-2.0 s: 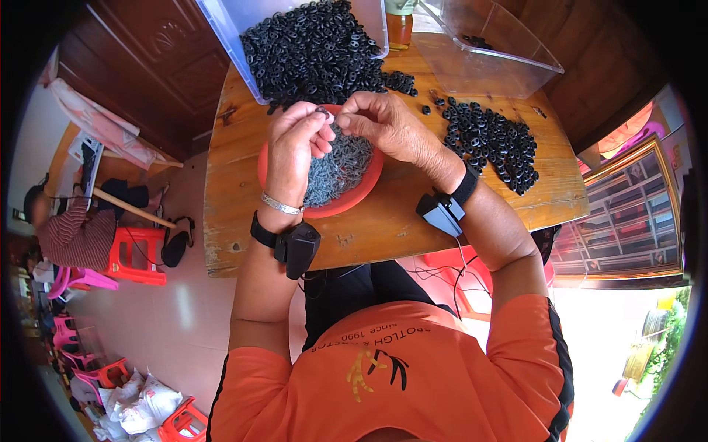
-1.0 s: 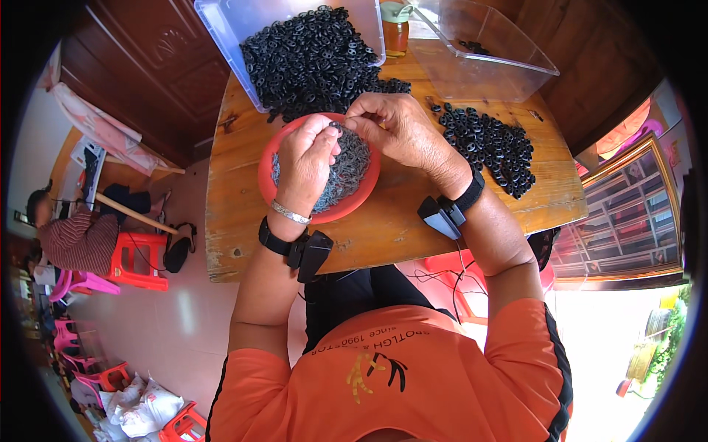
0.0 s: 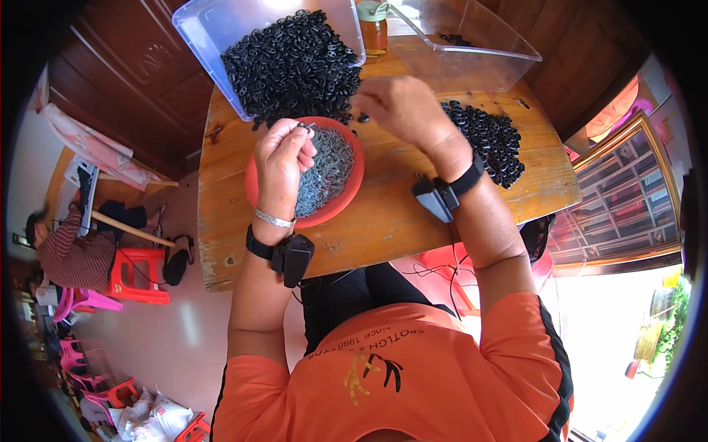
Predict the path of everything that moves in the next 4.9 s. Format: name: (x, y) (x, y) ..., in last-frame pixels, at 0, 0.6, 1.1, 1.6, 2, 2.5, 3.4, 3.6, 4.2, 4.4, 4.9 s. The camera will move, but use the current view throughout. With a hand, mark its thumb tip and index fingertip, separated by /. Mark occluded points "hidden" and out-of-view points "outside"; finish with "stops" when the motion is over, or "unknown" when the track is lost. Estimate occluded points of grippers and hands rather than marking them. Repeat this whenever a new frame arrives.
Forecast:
black plastic buckle ring: (306, 128) (311, 128) (311, 127) (301, 123) (295, 122) (301, 122) (307, 124) (309, 126) (316, 128) (314, 129) (323, 132)
black plastic buckle ring: hidden hidden (328, 125) (320, 122) (315, 126) (315, 132) (320, 121) (327, 118) (323, 117) (319, 122) (326, 128)
left hand: (304, 127)/(314, 138) (308, 129)/(319, 139) (306, 128)/(320, 136) (293, 125)/(311, 130) (287, 125)/(303, 130) (293, 125)/(308, 131) (305, 128)/(316, 132) (306, 129)/(315, 132) (313, 131)/(322, 134) (312, 130)/(321, 136) (324, 136)/(326, 147)
right hand: (362, 103)/(370, 103) (404, 109)/(407, 102) (337, 125)/(322, 113) (327, 118)/(318, 114) (323, 125)/(314, 120) (320, 138)/(314, 129) (328, 118)/(320, 115) (334, 112)/(327, 112) (333, 117)/(328, 113) (330, 122)/(325, 118) (336, 124)/(330, 120)

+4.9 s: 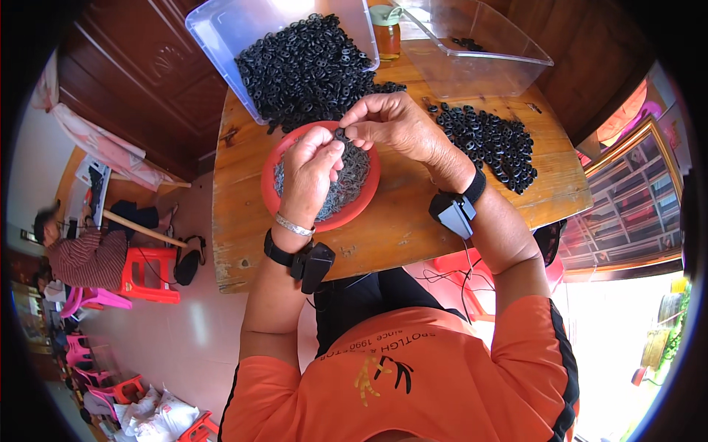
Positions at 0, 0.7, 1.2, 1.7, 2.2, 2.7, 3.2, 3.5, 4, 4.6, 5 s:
left hand: (339, 142)/(340, 153) (333, 143)/(336, 152) (333, 143)/(336, 155) (332, 144)/(336, 154) (331, 142)/(334, 152) (330, 143)/(335, 152) (337, 140)/(341, 148) (337, 143)/(340, 150) (334, 143)/(337, 153) (324, 134)/(336, 144) (325, 135)/(334, 145)

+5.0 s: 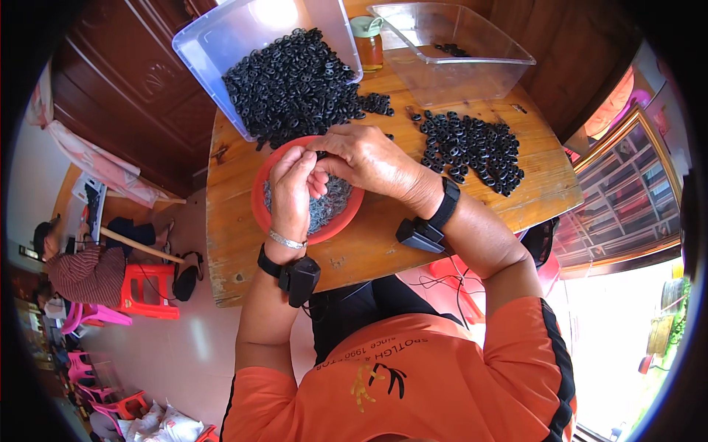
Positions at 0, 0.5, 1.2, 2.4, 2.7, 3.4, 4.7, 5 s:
black plastic buckle ring: hidden hidden hidden (316, 151) (316, 148) (321, 150) (290, 143) (291, 144)
left hand: (309, 150)/(319, 160) (309, 153)/(321, 162) (310, 150)/(322, 159) (312, 150)/(323, 160) (311, 148)/(324, 161) (316, 153)/(328, 166) (292, 144)/(301, 150) (291, 146)/(302, 152)
right hand: (322, 168)/(314, 149) (322, 169)/(316, 155) (376, 113)/(372, 108) (328, 152)/(325, 146) (323, 155)/(321, 148) (328, 156)/(322, 148) (321, 174)/(318, 172) (319, 157)/(323, 164)

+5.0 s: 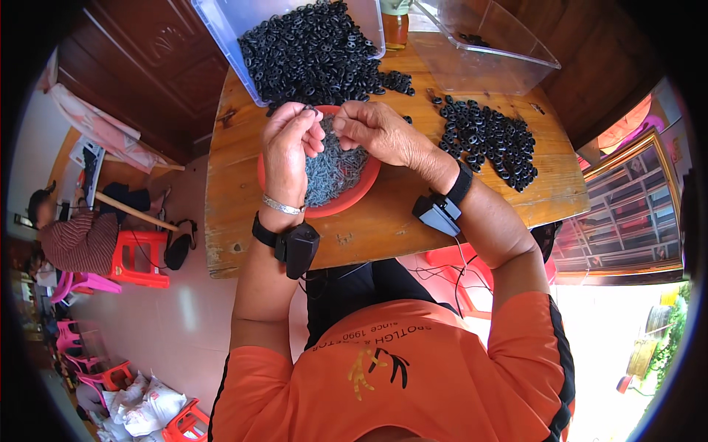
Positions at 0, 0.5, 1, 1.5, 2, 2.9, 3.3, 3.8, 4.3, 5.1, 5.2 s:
black plastic buckle ring: (309, 108) (320, 113) (311, 108) (310, 107) (309, 106) (331, 117) (329, 120) (322, 111) (323, 112) (359, 133) (354, 131)
black plastic buckle ring: (407, 119) (407, 119) (407, 119) (407, 119) (407, 119) (407, 119) (407, 119) (407, 119) (403, 117) (365, 135) (361, 129)
small metal pin: hidden hidden hidden hidden (324, 139) (336, 112) (332, 118) hidden hidden hidden hidden
left hand: (309, 110)/(320, 118) (319, 113)/(328, 124) (311, 110)/(320, 117) (309, 110)/(319, 117) (306, 108)/(317, 113) (331, 119)/(336, 127) (328, 123)/(338, 127) (317, 111)/(326, 119) (319, 113)/(330, 123) (357, 136)/(361, 142) (354, 134)/(358, 142)
right hand: (336, 126)/(338, 135) (336, 128)/(341, 131) (339, 143)/(340, 135) (337, 168)/(337, 161) (331, 148)/(324, 145) (342, 112)/(337, 113) (339, 119)/(340, 119) (411, 94)/(417, 92) (406, 122)/(402, 114) (365, 136)/(358, 129) (367, 133)/(360, 125)

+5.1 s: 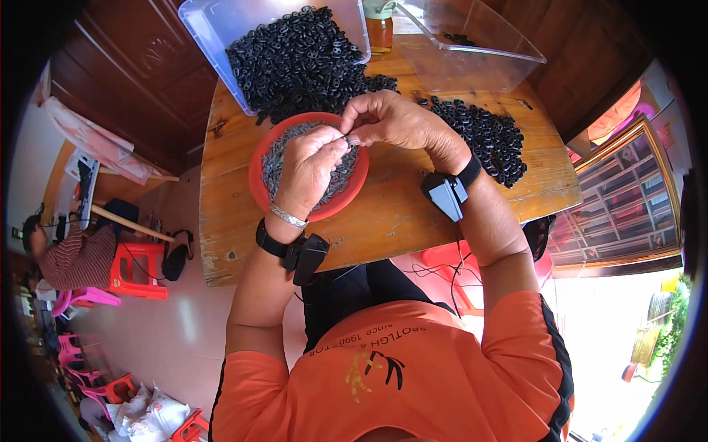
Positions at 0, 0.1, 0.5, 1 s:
black plastic buckle ring: (350, 140) (345, 135) (351, 120) (335, 115)
left hand: (343, 141)/(347, 147) (339, 140)/(344, 148) (336, 144)/(337, 153) (325, 129)/(338, 140)
right hand: (351, 141)/(343, 135) (353, 138)/(346, 131) (358, 119)/(345, 111) (343, 111)/(330, 103)

